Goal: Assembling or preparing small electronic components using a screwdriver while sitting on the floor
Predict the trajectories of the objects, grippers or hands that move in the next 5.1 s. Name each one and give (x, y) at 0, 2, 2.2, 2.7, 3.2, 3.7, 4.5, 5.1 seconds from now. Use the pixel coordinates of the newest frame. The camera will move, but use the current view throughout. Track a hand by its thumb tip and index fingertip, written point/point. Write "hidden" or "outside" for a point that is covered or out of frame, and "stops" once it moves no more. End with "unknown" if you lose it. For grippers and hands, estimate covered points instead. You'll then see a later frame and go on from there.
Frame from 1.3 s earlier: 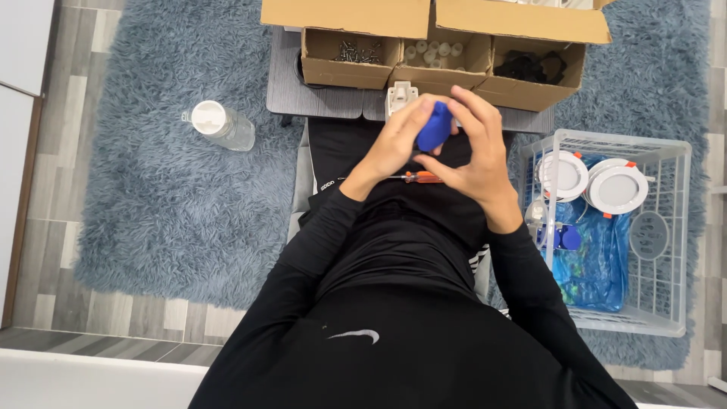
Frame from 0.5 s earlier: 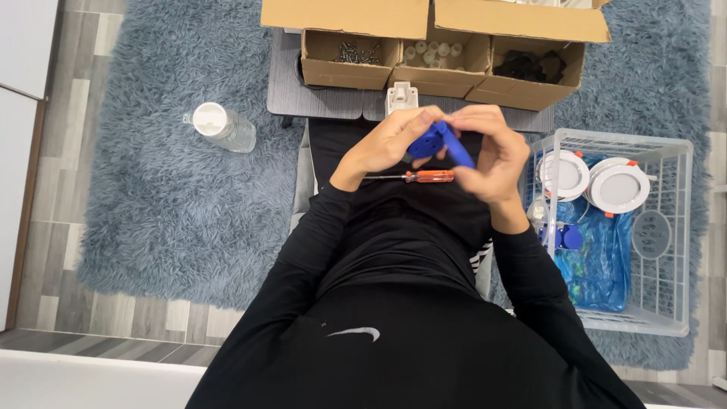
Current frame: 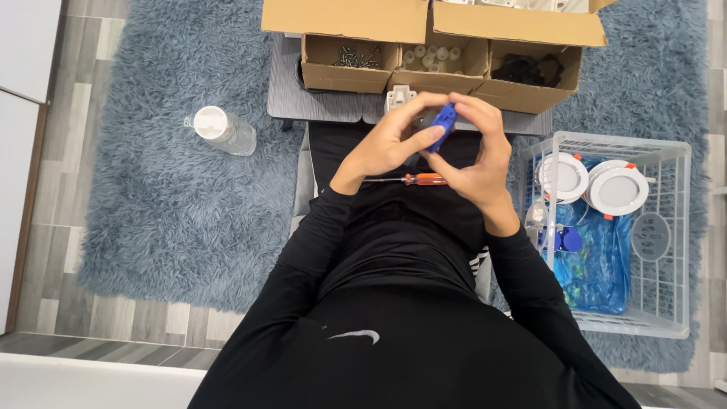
white plastic socket housing: (400, 100) (400, 100) (400, 100) (409, 109) (416, 101) (423, 95) (427, 92) (416, 94)
right hand: (417, 146)/(456, 104) (453, 129)/(457, 110) (420, 139)/(429, 110) (401, 138)/(419, 98) (432, 123)/(437, 83) (427, 127)/(434, 80) (428, 115)/(448, 70) (419, 129)/(437, 77)

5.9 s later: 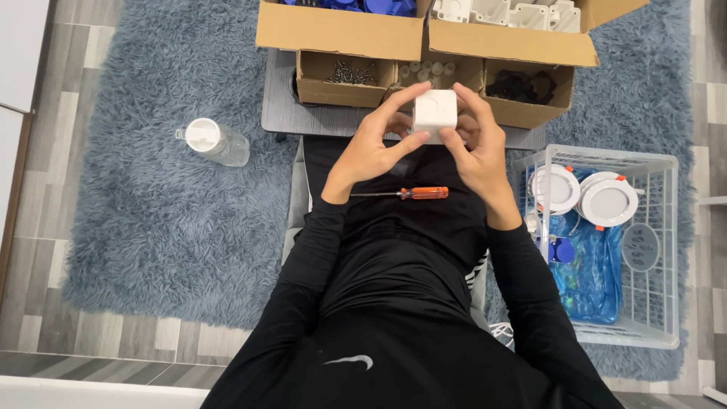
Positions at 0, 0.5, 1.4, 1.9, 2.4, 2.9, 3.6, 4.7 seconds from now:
white plastic socket housing: (435, 115) (433, 119) (431, 114) (553, 11) hidden hidden hidden hidden
assembled white and blue socket: (561, 250) (561, 250) (561, 250) (561, 250) (561, 250) (561, 250) (561, 250) (607, 234)
left hand: (427, 137)/(426, 86) (428, 140)/(427, 88) (431, 146)/(428, 93) (445, 160)/(446, 128) (443, 168)/(451, 138) (438, 166)/(444, 139) (439, 164)/(447, 138) (442, 158)/(446, 140)
right hand: (444, 131)/(460, 87) (447, 134)/(457, 91) (441, 131)/(449, 85) (559, 3)/outside outside (586, 211)/(621, 215) (566, 220)/(608, 233) (631, 234)/(630, 223)

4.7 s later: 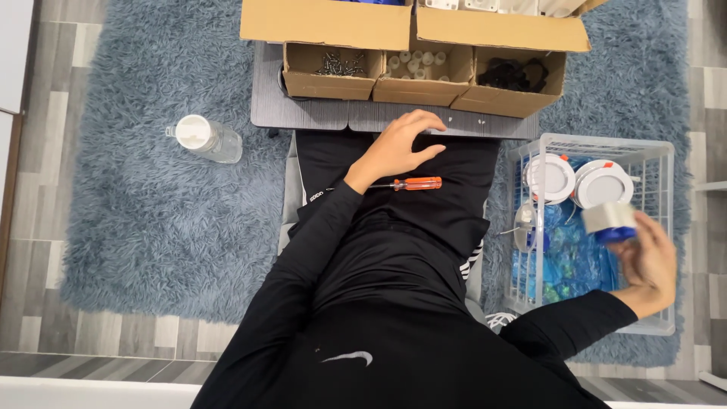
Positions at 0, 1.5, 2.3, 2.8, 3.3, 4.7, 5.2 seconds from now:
assembled white and blue socket: (609, 223) (396, 127) stops
left hand: (439, 149)/(443, 131) (396, 118)/(397, 111) (389, 120)/(398, 111) (391, 120)/(397, 113) (400, 120)/(388, 114) (397, 128)/(404, 111) (394, 120)/(399, 110)
right hand: (635, 222)/(634, 211) (377, 139)/(398, 105) stops

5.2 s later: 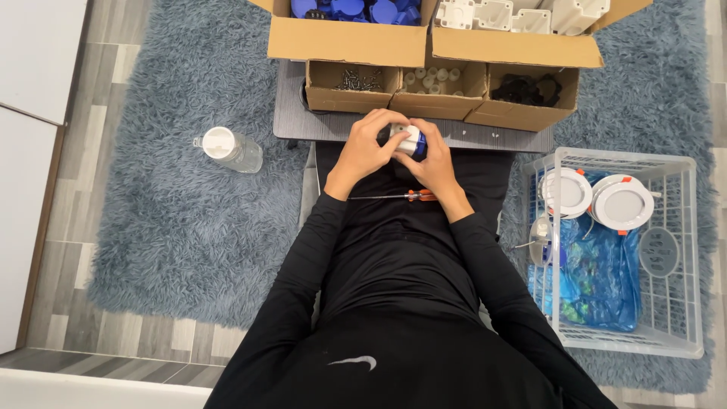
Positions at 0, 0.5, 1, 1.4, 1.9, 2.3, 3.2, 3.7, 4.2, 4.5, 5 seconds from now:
orange-handled screwdriver: (408, 195) (408, 195) (408, 195) (408, 195) (408, 195) (408, 195) (406, 196) (471, 179) (486, 169) stops
left hand: (405, 132)/(409, 123) (400, 136)/(408, 126) (407, 138)/(414, 124) (410, 134)/(408, 123) (424, 98)/(421, 99) (415, 147)/(412, 132) (414, 149)/(406, 134) (411, 152)/(409, 131) stops
right hand: (390, 153)/(411, 120) (390, 153)/(411, 121) (392, 153)/(412, 121) (389, 152)/(410, 121) (390, 154)/(411, 122) (389, 151)/(409, 121) (420, 205)/(417, 190) (509, 177)/(506, 170) (531, 171)/(530, 166) (530, 170)/(529, 164) (525, 170)/(524, 165)

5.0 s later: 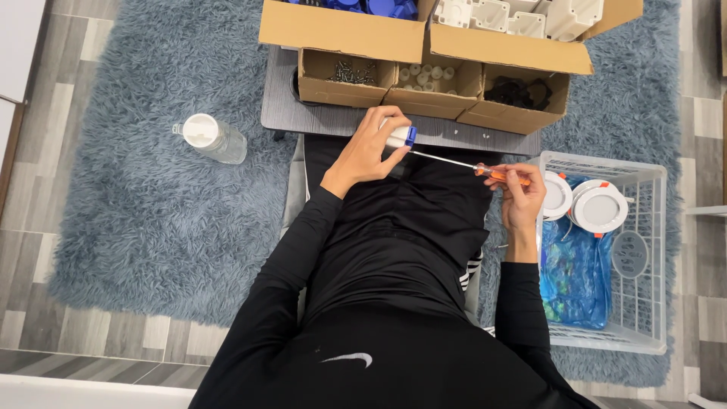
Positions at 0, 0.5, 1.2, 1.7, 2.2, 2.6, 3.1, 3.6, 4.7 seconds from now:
right hand: (515, 170)/(513, 165) (516, 170)/(513, 165) (497, 178)/(500, 166) (502, 171)/(497, 165) stops

